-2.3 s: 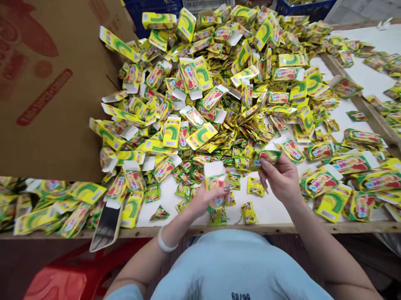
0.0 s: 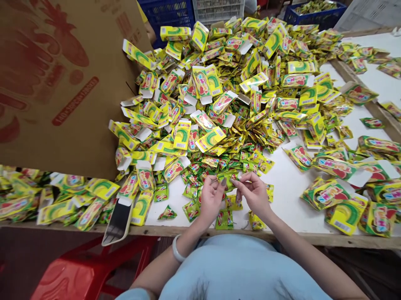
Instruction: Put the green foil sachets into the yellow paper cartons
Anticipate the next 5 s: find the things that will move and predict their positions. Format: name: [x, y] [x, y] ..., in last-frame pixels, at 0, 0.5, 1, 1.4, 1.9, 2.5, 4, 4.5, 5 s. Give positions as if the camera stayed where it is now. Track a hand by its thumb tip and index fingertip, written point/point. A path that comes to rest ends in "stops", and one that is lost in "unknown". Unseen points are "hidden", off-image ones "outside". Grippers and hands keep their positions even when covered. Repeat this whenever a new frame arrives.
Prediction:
yellow paper carton: [182, 134] [182, 130] [201, 158] [227, 194] [234, 204] [237, 211] [365, 213] stops
bunch of green foil sachets: [228, 179] [244, 175] [256, 172] [235, 182] [245, 200] [247, 208] hidden hidden hidden
bunch of green foil sachets: hidden hidden hidden hidden hidden hidden [255, 167] [242, 181] [255, 177]
left hand: [223, 179]/[219, 184] [202, 143]/[198, 140] unknown
right hand: [232, 181]/[241, 183] [243, 180]/[243, 181] [256, 177]/[255, 174] [242, 183]/[232, 181] [249, 198]/[249, 209] [247, 199]/[249, 199] [267, 158]/[270, 157] [250, 182]/[248, 176] [253, 182]/[252, 182]

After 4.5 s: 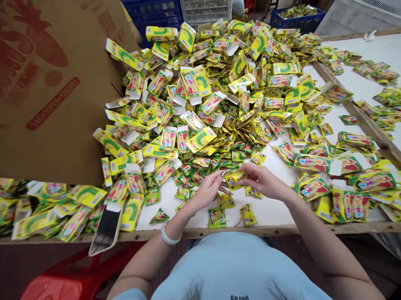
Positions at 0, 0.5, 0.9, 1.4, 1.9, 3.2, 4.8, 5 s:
yellow paper carton: [201, 139] [202, 137] [222, 153] [210, 180] [223, 194] hidden [283, 154] [283, 154]
yellow paper carton: [183, 139] [183, 139] [183, 139] [183, 139] [183, 139] [183, 139] hidden [209, 178]
bunch of green foil sachets: [233, 179] [246, 175] [242, 170] [232, 207] [236, 187] hidden hidden hidden
bunch of green foil sachets: hidden hidden hidden hidden hidden hidden [248, 175] [253, 166]
left hand: [229, 176]/[233, 172] [220, 156]/[218, 145] [211, 159]/[212, 145] [220, 180]/[226, 177] [241, 203]/[239, 194] [212, 192]/[206, 186] unknown
right hand: [241, 180]/[239, 175] [243, 180]/[243, 180] [242, 174]/[238, 162] [240, 210]/[230, 211] [236, 189]/[227, 189] unknown

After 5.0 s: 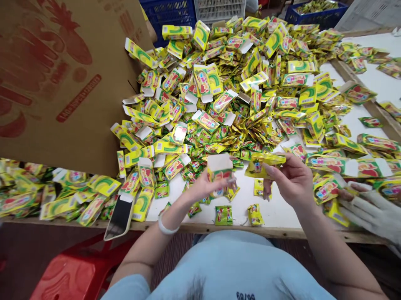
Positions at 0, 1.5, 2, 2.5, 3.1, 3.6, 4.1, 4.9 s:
yellow paper carton: [221, 173] [244, 211] [288, 202] [336, 192] stops
yellow paper carton: [206, 121] [206, 121] [206, 121] [206, 121] [206, 121] [205, 113] [237, 182] [240, 195]
bunch of green foil sachets: hidden hidden hidden [230, 187] [241, 174] [257, 177] [264, 162] [247, 190]
left hand: [231, 174]/[228, 171] [253, 233]/[246, 189] unknown
right hand: [265, 171]/[266, 165] [256, 216]/[249, 224] unknown

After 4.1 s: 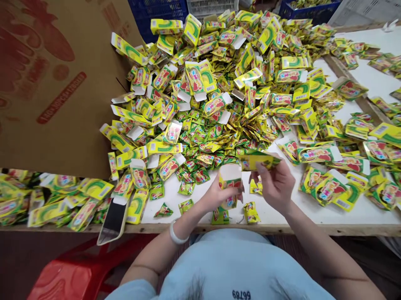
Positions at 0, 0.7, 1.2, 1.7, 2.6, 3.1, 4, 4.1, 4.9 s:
yellow paper carton: [230, 183] [234, 196] [240, 196] [260, 189] [302, 174] stops
yellow paper carton: [172, 133] [172, 133] [172, 133] [172, 133] [172, 133] [172, 133] [211, 167] [219, 174] [227, 191]
bunch of green foil sachets: [258, 161] [241, 190] hidden hidden hidden hidden hidden hidden hidden
bunch of green foil sachets: hidden hidden hidden hidden [230, 169] [232, 171] [260, 161] [250, 159] [235, 187]
left hand: [246, 193]/[240, 185] [245, 211]/[238, 172] [254, 219]/[245, 173] [213, 148]/[219, 143] [224, 163]/[227, 171] [225, 169]/[231, 168] unknown
right hand: [258, 168]/[259, 165] [244, 193]/[241, 194] [243, 207]/[236, 212] [279, 183]/[275, 172] [231, 162]/[234, 165] [233, 176]/[230, 169] [259, 166]/[260, 161] [249, 168]/[249, 159] [241, 189]/[230, 189]

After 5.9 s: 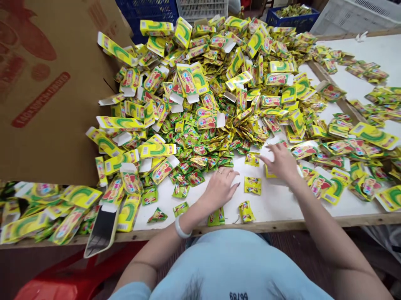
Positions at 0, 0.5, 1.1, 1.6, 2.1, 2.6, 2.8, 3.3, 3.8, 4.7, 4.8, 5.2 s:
yellow paper carton: [271, 168] [285, 176] [285, 176] [285, 176] [285, 176] [285, 176] [285, 176] [285, 176] [285, 176] [285, 176] [285, 176] hidden
yellow paper carton: [157, 150] [157, 150] [157, 150] [157, 150] [157, 150] [154, 154] [152, 151] [202, 175] [214, 180] [220, 187] [226, 196] [272, 182]
bunch of green foil sachets: hidden [247, 175] [229, 177] [238, 174] [226, 175] [232, 177] [240, 170] [222, 175] [224, 174] hidden hidden hidden
left hand: [234, 183]/[236, 177] [217, 162]/[221, 160] [221, 174]/[221, 178] [223, 172]/[227, 172] [220, 167]/[219, 173] [168, 156]/[163, 145] [166, 148]/[166, 145] [213, 167]/[220, 162] [229, 193]/[225, 182] [231, 207]/[226, 195] [235, 216]/[231, 199] [242, 207]/[243, 186]
right hand: [266, 157]/[269, 149] [241, 176]/[245, 176] [232, 180]/[231, 181] [238, 170]/[242, 169] [226, 178]/[223, 165] [232, 179]/[229, 176] [238, 174]/[234, 170] [221, 179]/[221, 168] [224, 176]/[225, 172] [228, 185]/[228, 184] [233, 192]/[232, 193] [278, 189]/[279, 180]

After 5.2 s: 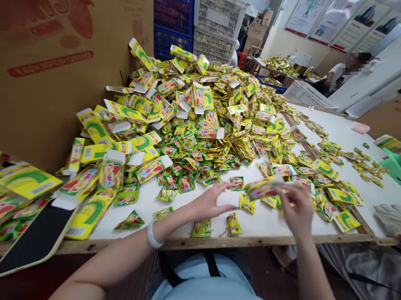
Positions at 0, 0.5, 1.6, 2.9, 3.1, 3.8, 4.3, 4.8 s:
yellow paper carton: [264, 189] [275, 183] stops
yellow paper carton: hidden hidden hidden [212, 175] [191, 159] [212, 181] [216, 189] [218, 197]
bunch of green foil sachets: hidden [240, 199] [228, 175] [226, 186] [231, 180] [223, 173] [225, 182] [225, 192]
left hand: [235, 212]/[236, 192] [220, 187]/[224, 185] unknown
right hand: [270, 195]/[270, 189] [246, 195]/[251, 198] [225, 176]/[223, 174] [230, 182]/[228, 186] [229, 180]/[228, 183] [221, 174]/[219, 171] [227, 185]/[225, 186] [230, 195]/[231, 194]

